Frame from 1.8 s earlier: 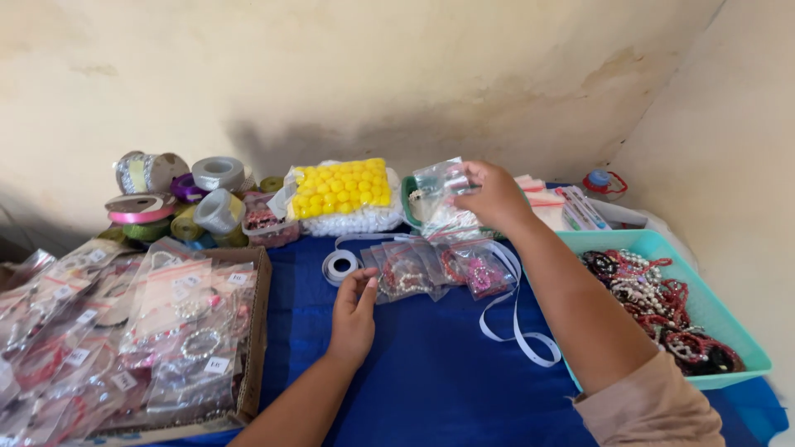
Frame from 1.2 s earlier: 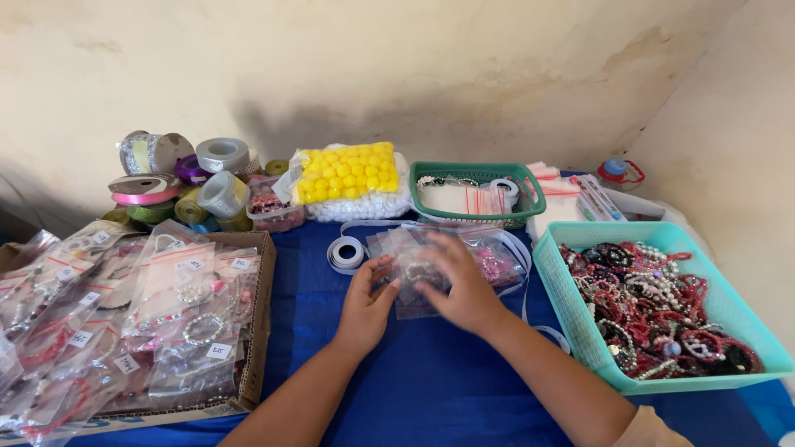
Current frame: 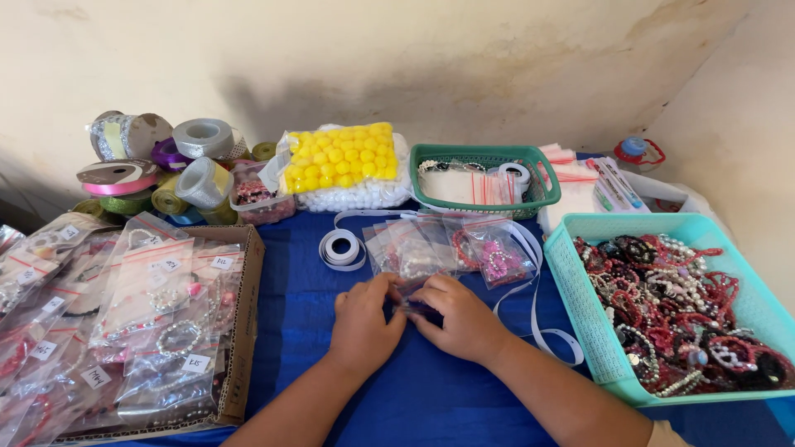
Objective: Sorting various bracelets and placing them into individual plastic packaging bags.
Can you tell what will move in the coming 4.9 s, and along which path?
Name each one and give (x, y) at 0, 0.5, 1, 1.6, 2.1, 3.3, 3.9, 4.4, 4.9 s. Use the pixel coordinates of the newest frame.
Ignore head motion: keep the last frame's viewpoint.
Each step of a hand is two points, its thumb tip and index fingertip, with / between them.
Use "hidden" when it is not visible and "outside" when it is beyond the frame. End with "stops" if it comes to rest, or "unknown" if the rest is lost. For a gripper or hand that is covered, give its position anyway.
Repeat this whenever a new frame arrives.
left hand: (403, 312)/(400, 282) (397, 312)/(398, 274) (402, 299)/(403, 266) (418, 302)/(413, 301) (411, 296)/(413, 298) (392, 283)/(383, 254) (395, 284)/(396, 281) (379, 271)/(377, 285) (376, 271)/(367, 255)
right hand: (414, 320)/(415, 301) (413, 323)/(415, 303) (415, 320)/(412, 298) (425, 300)/(425, 293) (421, 301)/(422, 297) (444, 287)/(443, 296) (458, 272)/(450, 274) (445, 274)/(447, 275) (446, 277)/(442, 259)

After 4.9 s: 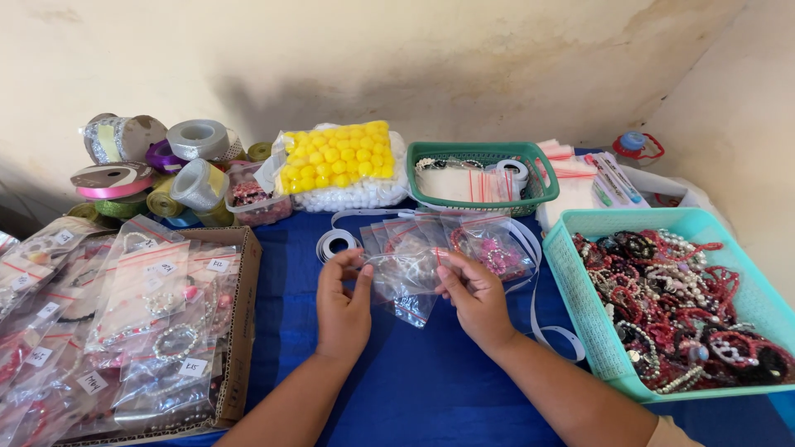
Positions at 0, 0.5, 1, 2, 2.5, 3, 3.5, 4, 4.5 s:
clear zip bag with red seal: (404, 273) (406, 297) (408, 301) (392, 300) (389, 301) (387, 300) (400, 298) stops
small white bead bracelet: hidden hidden hidden hidden (658, 267) (671, 259) (623, 251) (446, 263) (415, 279)
left hand: (372, 270)/(363, 253) (415, 315)/(402, 259) (410, 316)/(399, 265) (405, 317)/(385, 267) (400, 319)/(381, 271) (398, 318)/(381, 271) (416, 318)/(395, 266) (426, 315)/(398, 261) (427, 310)/(397, 261)
right hand: (442, 274)/(438, 257) (415, 309)/(411, 289) (411, 311)/(414, 290) (685, 279)/(686, 278) (666, 298)/(666, 284) (690, 258)/(680, 254) (635, 233)/(623, 232) (450, 253)/(449, 249) (423, 274)/(420, 272)

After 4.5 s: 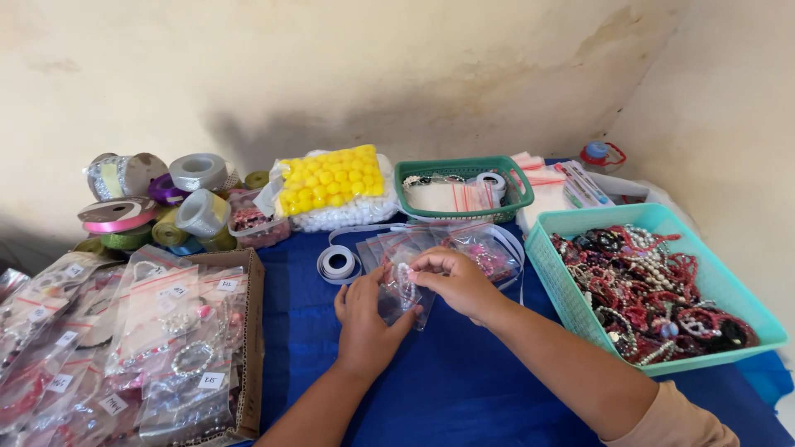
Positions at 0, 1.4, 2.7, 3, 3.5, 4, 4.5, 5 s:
clear zip bag with red seal: (397, 298) (429, 312) (435, 318) (437, 320) (417, 310) (413, 303) (453, 261) (463, 254)
small white bead bracelet: (405, 283) (441, 329) (437, 332) (441, 334) (419, 328) (415, 320) (446, 280) (456, 277)
left hand: (418, 311)/(387, 267) (426, 318)/(415, 281) (411, 295)/(413, 295) (412, 297)/(413, 296) (392, 284)/(395, 284) (383, 280)/(388, 279) (402, 295)/(390, 265) (393, 304)/(383, 262)
right hand: (412, 278)/(409, 276) (438, 271)/(431, 265) (425, 295)/(435, 252) (422, 296)/(435, 259) (433, 279)/(450, 251) (445, 270)/(461, 250) (460, 253)/(473, 244) (459, 251)/(482, 212)

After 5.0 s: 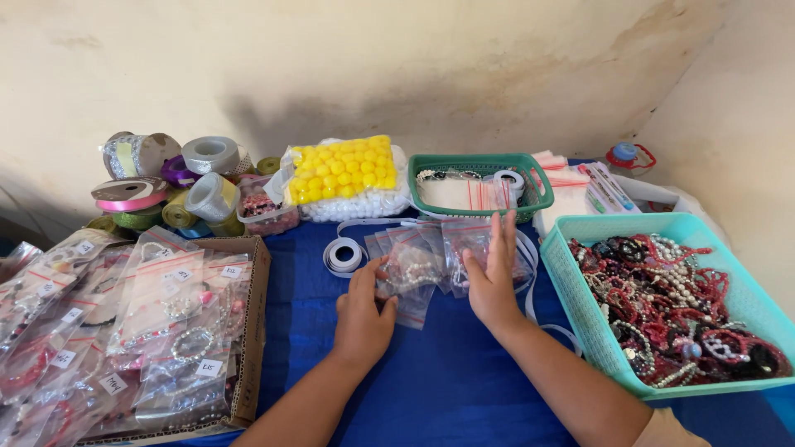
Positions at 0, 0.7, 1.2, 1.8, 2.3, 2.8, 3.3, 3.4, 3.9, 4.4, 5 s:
clear zip bag with red seal: (410, 298) (406, 281) (414, 279) (414, 275) (414, 276) (415, 276) (420, 280) (421, 277) (417, 285) (419, 284) (411, 293)
small white bead bracelet: (461, 279) (474, 291) stops
left hand: (394, 302)/(386, 259) (397, 286)/(382, 258) (419, 304)/(410, 296) (409, 296)/(408, 296) (410, 298)/(407, 296) (410, 297)/(406, 296) (408, 300)/(403, 300) (407, 302)/(403, 300) (396, 297)/(390, 258) (398, 280)/(390, 286) (390, 278)/(392, 279)
right hand: (466, 252)/(492, 214) (411, 317)/(407, 304) (422, 292)/(427, 291) (417, 303)/(422, 299) (419, 299)/(426, 298) (420, 298)/(427, 298) (429, 290)/(433, 290) (439, 278)/(443, 279) (434, 293)/(430, 294) (445, 277)/(436, 276) (443, 273)/(438, 267)

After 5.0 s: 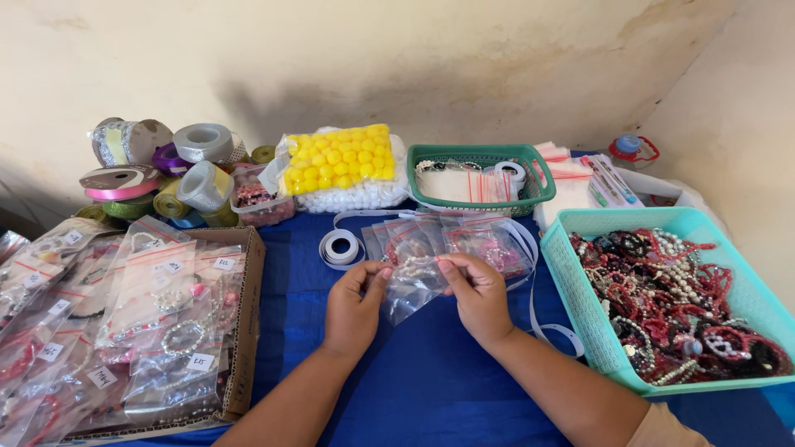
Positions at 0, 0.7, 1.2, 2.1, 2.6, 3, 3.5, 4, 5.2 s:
clear zip bag with red seal: (411, 287) (413, 302) (407, 299) (403, 304) (403, 304) (404, 304) (408, 300) (415, 300) (410, 316)
cream pearl bracelet: hidden hidden hidden hidden (579, 241) (584, 238) (560, 230) (449, 260) (404, 304)
left hand: (389, 272)/(392, 273) (424, 319)/(408, 274) (422, 314)/(397, 272) (418, 316)/(399, 279) (416, 317)/(399, 280) (418, 315)/(400, 279) (425, 312)/(400, 266) (434, 314)/(395, 249) (427, 302)/(381, 247)
right hand: (444, 267)/(439, 261) (412, 306)/(417, 294) (478, 284)/(484, 267) (606, 241)/(606, 236) (573, 252)/(582, 247) (601, 228)/(601, 232) (586, 209)/(578, 212) (471, 242)/(466, 247) (436, 285)/(430, 282)

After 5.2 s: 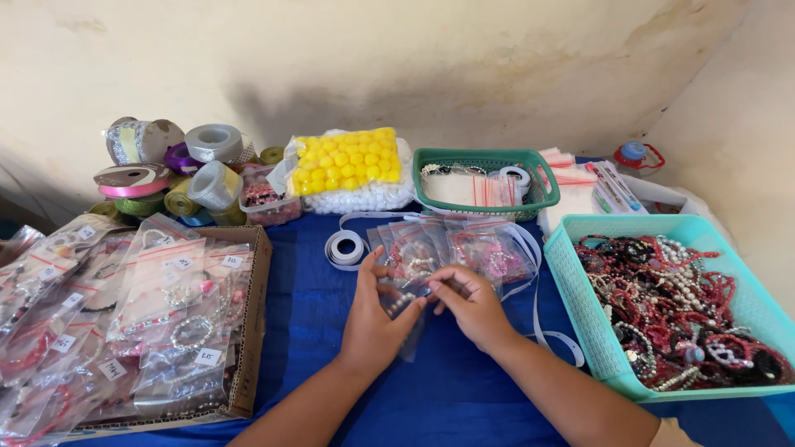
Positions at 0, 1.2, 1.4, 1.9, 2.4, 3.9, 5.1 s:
clear zip bag with red seal: (407, 317) (422, 319) (424, 321) (428, 329) (430, 329) (420, 283) (425, 256)
cream pearl bracelet: (401, 305) (422, 329) (424, 332) (427, 339) (430, 337) (419, 290) (424, 267)
left hand: (424, 303)/(380, 248) (407, 284)/(410, 283) (410, 287)/(413, 288) (417, 293)/(419, 294) (421, 293)/(422, 296) (373, 268)/(377, 253) (421, 322)/(422, 289)
right hand: (434, 287)/(429, 285) (439, 285)/(446, 260) (435, 289)/(441, 259) (432, 294)/(440, 262) (431, 294)/(445, 267) (433, 286)/(431, 273) (433, 282)/(438, 251)

